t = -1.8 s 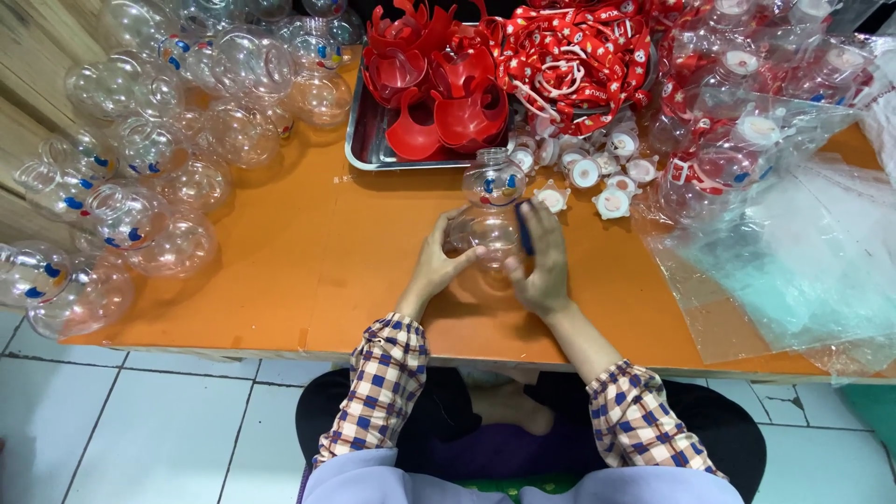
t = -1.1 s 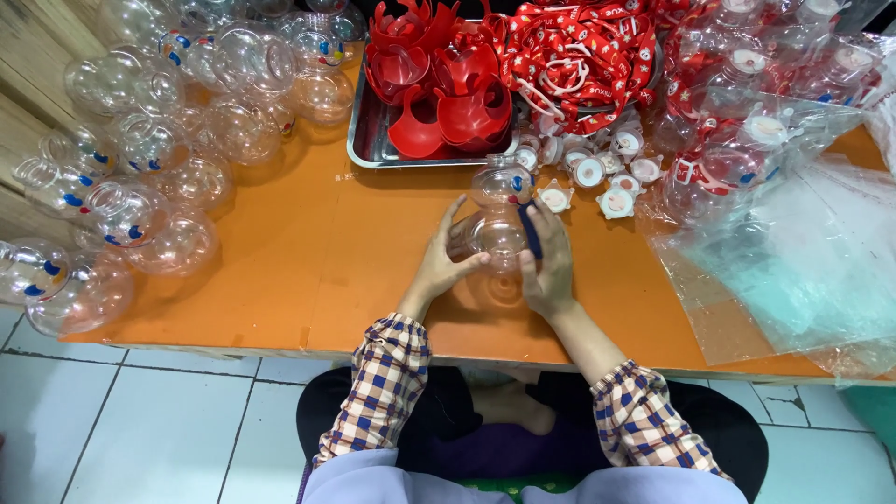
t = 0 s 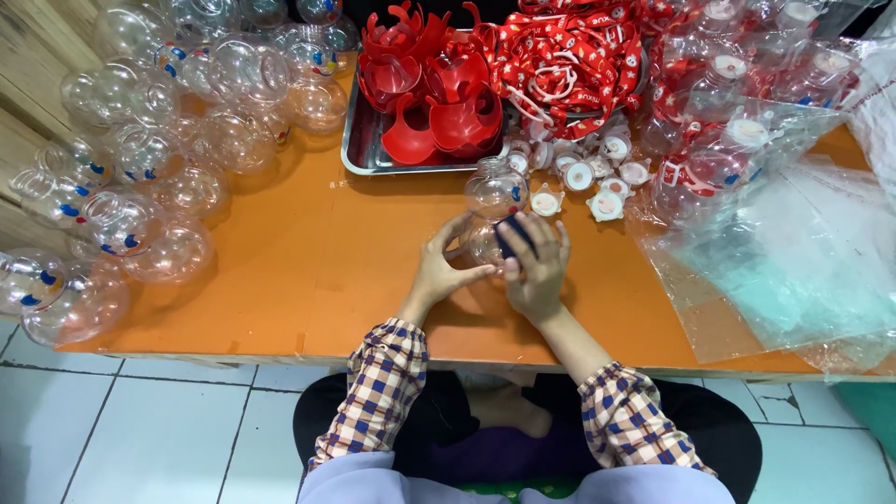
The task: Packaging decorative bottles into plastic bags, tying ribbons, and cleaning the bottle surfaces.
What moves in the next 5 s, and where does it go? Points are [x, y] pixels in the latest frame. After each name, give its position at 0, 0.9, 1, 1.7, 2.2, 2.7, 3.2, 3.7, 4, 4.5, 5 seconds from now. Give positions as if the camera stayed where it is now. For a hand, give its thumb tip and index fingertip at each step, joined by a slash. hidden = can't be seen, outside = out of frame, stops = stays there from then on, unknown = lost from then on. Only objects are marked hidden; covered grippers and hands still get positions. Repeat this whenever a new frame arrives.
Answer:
folded navy blue cloth: [514, 235] [538, 222] [537, 224] [528, 228] [507, 231] [470, 251] [532, 223] [504, 241] [536, 227] [520, 236] [511, 246]
left hand: [496, 271]/[468, 210] [496, 273]/[470, 210] [494, 271]/[469, 212] [480, 238]/[472, 212] [464, 227]/[466, 210] [444, 224]/[464, 225] [467, 224]/[471, 213] [472, 254]/[455, 213] stops
right hand: [509, 260]/[498, 226] [552, 234]/[535, 208] [539, 241]/[534, 205] [508, 258]/[529, 207] [486, 263]/[492, 221] [458, 298]/[446, 264] [505, 247]/[539, 203] [487, 273]/[497, 226] [546, 245]/[529, 237] [517, 264]/[515, 219] [494, 280]/[500, 232]

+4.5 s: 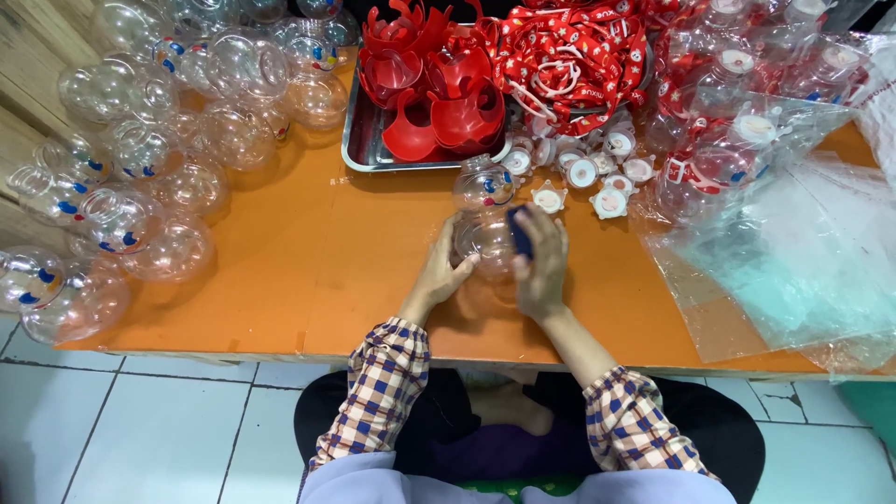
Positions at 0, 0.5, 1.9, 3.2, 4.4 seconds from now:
folded navy blue cloth: [521, 232] [511, 242] [496, 244] [523, 227] [491, 238]
left hand: [472, 255]/[463, 209] [475, 255]/[465, 208] [491, 270]/[460, 219] [501, 263]/[477, 215] [490, 262]/[468, 212]
right hand: [517, 260]/[516, 215] [495, 277]/[500, 228] [475, 280]/[474, 242] [523, 242]/[524, 208] [482, 263]/[467, 238]

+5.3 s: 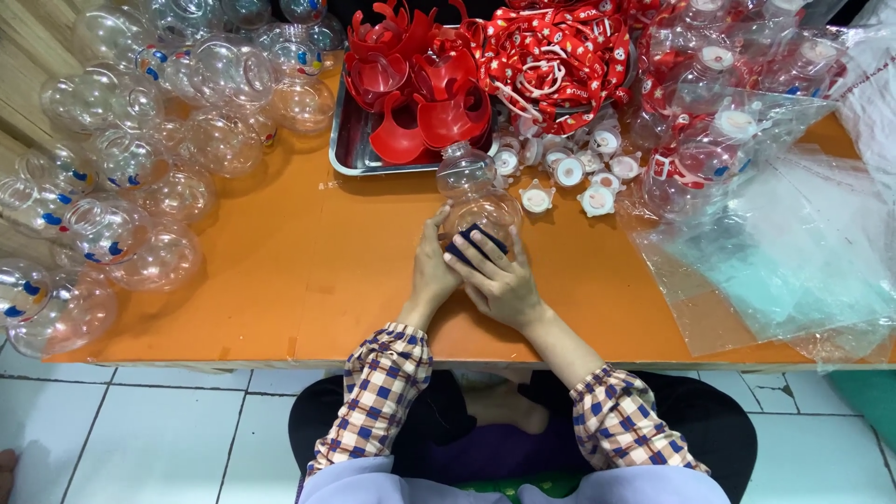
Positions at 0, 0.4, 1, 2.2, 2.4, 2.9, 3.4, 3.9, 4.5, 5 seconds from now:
clear snowman-shaped plastic bottle: [476, 206] [477, 205] [474, 208] [468, 206] [473, 208] [474, 211] [486, 214] [496, 212] [484, 213] [487, 215]
folded navy blue cloth: [475, 246] [522, 215] [477, 239] [498, 225] [491, 231] [509, 223] [531, 221] [536, 220] [517, 228] [520, 229]
left hand: [475, 258]/[445, 210] [493, 265]/[447, 203] [481, 259]/[447, 198] [484, 250]/[436, 196] [486, 256]/[444, 198] [491, 270]/[463, 210] [494, 269]/[485, 225] [495, 263]/[488, 222] [502, 275]/[457, 213] [498, 274]/[455, 219]
right hand: [462, 274]/[443, 256] [524, 234]/[527, 198] [467, 277]/[455, 249] [468, 274]/[480, 223] [468, 280]/[468, 236] [486, 265]/[492, 218] [485, 257]/[526, 202] [479, 258]/[533, 201] [491, 254]/[508, 211] [511, 246]/[515, 208]

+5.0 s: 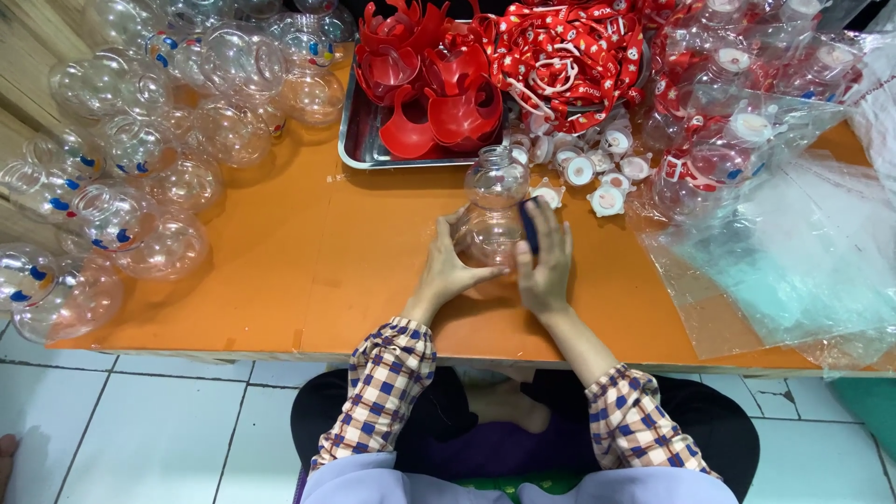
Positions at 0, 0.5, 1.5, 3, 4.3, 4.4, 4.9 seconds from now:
clear snowman-shaped plastic bottle: [496, 211] [497, 214] [495, 212] [476, 202] [487, 209] [492, 211] [494, 209]
folded navy blue cloth: [529, 227] [491, 245] [492, 237] [497, 223] [514, 224] [528, 219] [520, 223]
left hand: [506, 271]/[464, 214] [493, 271]/[466, 219] [499, 269]/[471, 202] [479, 225]/[463, 206] [499, 272]/[461, 204] [499, 278]/[465, 204] [497, 266]/[465, 205]
right hand: [520, 243]/[524, 205] [479, 278]/[466, 250] [487, 266]/[474, 239] [478, 264]/[484, 228] [493, 261]/[503, 220] [504, 252]/[521, 209] [499, 261]/[507, 218]

